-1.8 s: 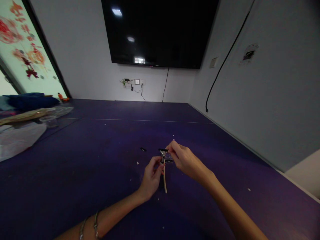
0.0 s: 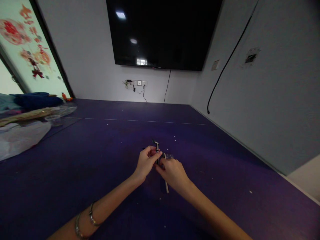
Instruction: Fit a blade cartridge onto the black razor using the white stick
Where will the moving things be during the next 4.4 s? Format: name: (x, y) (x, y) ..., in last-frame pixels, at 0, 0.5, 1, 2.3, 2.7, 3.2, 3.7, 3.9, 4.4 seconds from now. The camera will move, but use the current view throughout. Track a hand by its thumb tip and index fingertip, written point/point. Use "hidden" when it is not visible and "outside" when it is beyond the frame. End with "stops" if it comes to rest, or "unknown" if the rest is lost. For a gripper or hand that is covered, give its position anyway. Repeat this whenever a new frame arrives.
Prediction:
black razor with grey grip: (158, 152) (161, 158) (158, 166) (160, 168) stops
small black blade cartridge: (143, 149) (143, 149) (143, 149) (145, 150) (147, 149) (161, 156) (163, 155) stops
left hand: (162, 152)/(160, 151) (149, 143)/(152, 147) (141, 136)/(144, 139) (147, 151)/(145, 145) (149, 150)/(148, 144) (164, 161)/(163, 153) (163, 161)/(165, 152) (162, 160)/(165, 154) (161, 159)/(163, 157)
right hand: (157, 165)/(160, 167) (161, 161)/(165, 171) (159, 167)/(161, 175) (168, 159)/(172, 165) (170, 155)/(170, 159) (164, 157)/(164, 156) stops

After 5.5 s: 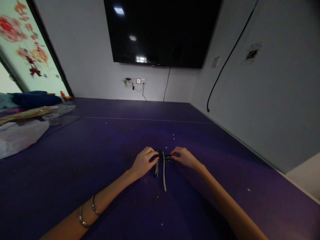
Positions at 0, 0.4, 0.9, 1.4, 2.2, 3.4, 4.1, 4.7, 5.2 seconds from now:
black razor with grey grip: (157, 167) (157, 167) (157, 167) (157, 167) (157, 167) (158, 157) (192, 153) (215, 164) (219, 168)
left hand: (158, 158)/(160, 155) (158, 158)/(160, 155) (158, 158)/(160, 156) (158, 158)/(160, 156) (158, 159)/(160, 157) (159, 164)/(154, 167) (163, 168)/(158, 168) (166, 168)/(160, 170) (164, 166)/(161, 170)
right hand: (173, 157)/(170, 156) (173, 157)/(171, 157) (173, 157)/(170, 157) (169, 156)/(167, 156) (169, 156)/(167, 156) (165, 151)/(165, 148) (187, 150)/(186, 147) (209, 160)/(206, 160) (209, 159)/(205, 157)

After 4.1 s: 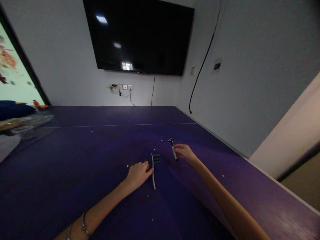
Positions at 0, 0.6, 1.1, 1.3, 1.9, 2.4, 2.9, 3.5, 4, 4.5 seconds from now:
black razor with grey grip: (174, 150) (192, 157) stops
curved white stick: (153, 171) (153, 171) (153, 169) (160, 165) (185, 159) (200, 160) (199, 160) (200, 165) stops
clear blade cartridge tray: (157, 158) (157, 158) (157, 158) (157, 158) (157, 158) (157, 158) (157, 157) (169, 160) (185, 160) (203, 156)
left hand: (152, 169)/(147, 170) (155, 169)/(150, 172) (154, 167)/(151, 172) (159, 164)/(156, 168) (168, 164)/(166, 166) (156, 161)/(155, 151) (156, 161)/(157, 151) (167, 166)/(169, 151) (172, 169)/(173, 154) (164, 166)/(165, 156)
right hand: (173, 150)/(172, 147) (193, 157)/(191, 157) (193, 155)/(190, 154) (177, 154)/(176, 151) (181, 152)/(179, 152) (199, 156)/(197, 158) (197, 156)/(196, 157) (179, 168)/(175, 152) (187, 166)/(182, 155) (208, 161)/(200, 152)

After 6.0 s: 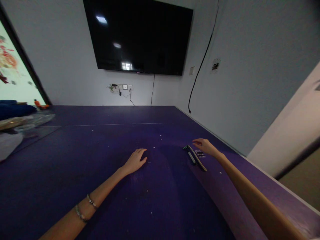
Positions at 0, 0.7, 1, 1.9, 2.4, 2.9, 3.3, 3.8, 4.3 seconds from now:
black razor with grey grip: (190, 155) (190, 155) (190, 155) (190, 155) (190, 155) (190, 155) (190, 155) (186, 151) (158, 150)
left hand: (146, 158)/(147, 151) (114, 156)/(114, 150) (115, 157)/(114, 150) unknown
right hand: (194, 144)/(191, 143) (170, 151)/(169, 147) (171, 152)/(170, 148) (172, 153)/(170, 148) (172, 153)/(170, 149) (192, 148)/(191, 146) (192, 158)/(192, 158) (188, 153)/(185, 152) (162, 154)/(160, 155)

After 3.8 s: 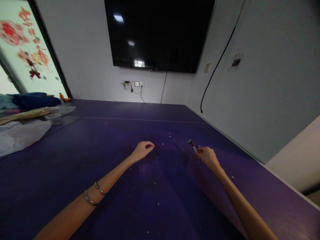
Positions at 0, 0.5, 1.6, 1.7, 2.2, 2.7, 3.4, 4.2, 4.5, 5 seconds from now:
black razor with grey grip: (195, 150) (167, 146) (148, 153) (147, 154) (149, 154) (148, 152) (152, 151) stops
curved white stick: (206, 158) (206, 158) (206, 158) (206, 158) (204, 156) (206, 158) (166, 154) (161, 154) stops
left hand: (154, 147)/(156, 148) (169, 143)/(168, 152) (150, 150)/(146, 154) (149, 151)/(146, 154) (151, 151)/(148, 153) (150, 156)/(146, 159) (154, 155)/(150, 158) (154, 150)/(151, 156) (146, 144)/(146, 150) (142, 144)/(142, 148)
right hand: (197, 152)/(195, 152) (171, 150)/(169, 151) (184, 151)/(182, 152) (190, 151)/(188, 152) (207, 159)/(208, 161) (208, 161)/(211, 166) (166, 157)/(169, 161) (161, 153)/(165, 157) (181, 148)/(182, 148) (217, 158)/(213, 149)

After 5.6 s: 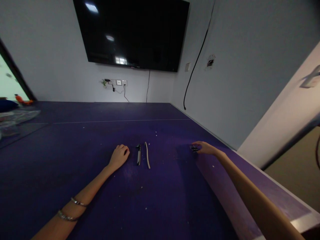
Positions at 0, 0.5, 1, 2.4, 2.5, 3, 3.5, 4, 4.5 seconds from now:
black razor with grey grip: (138, 155) (138, 155) (138, 155) (138, 155) (138, 155) (138, 155) (138, 155) (139, 157) (132, 151)
clear blade cartridge tray: (195, 147) (183, 146) (155, 150) stops
left hand: (128, 150)/(129, 153) (129, 151)/(129, 153) (129, 151)/(129, 153) (125, 149)/(127, 150) (121, 148)/(121, 147) (113, 149)/(111, 145) (114, 147)/(113, 147) (144, 152)/(140, 153) (135, 144)/(135, 148)
right hand: (198, 151)/(191, 145) (185, 149)/(180, 143) (158, 154)/(152, 147) (166, 148)/(164, 143) stops

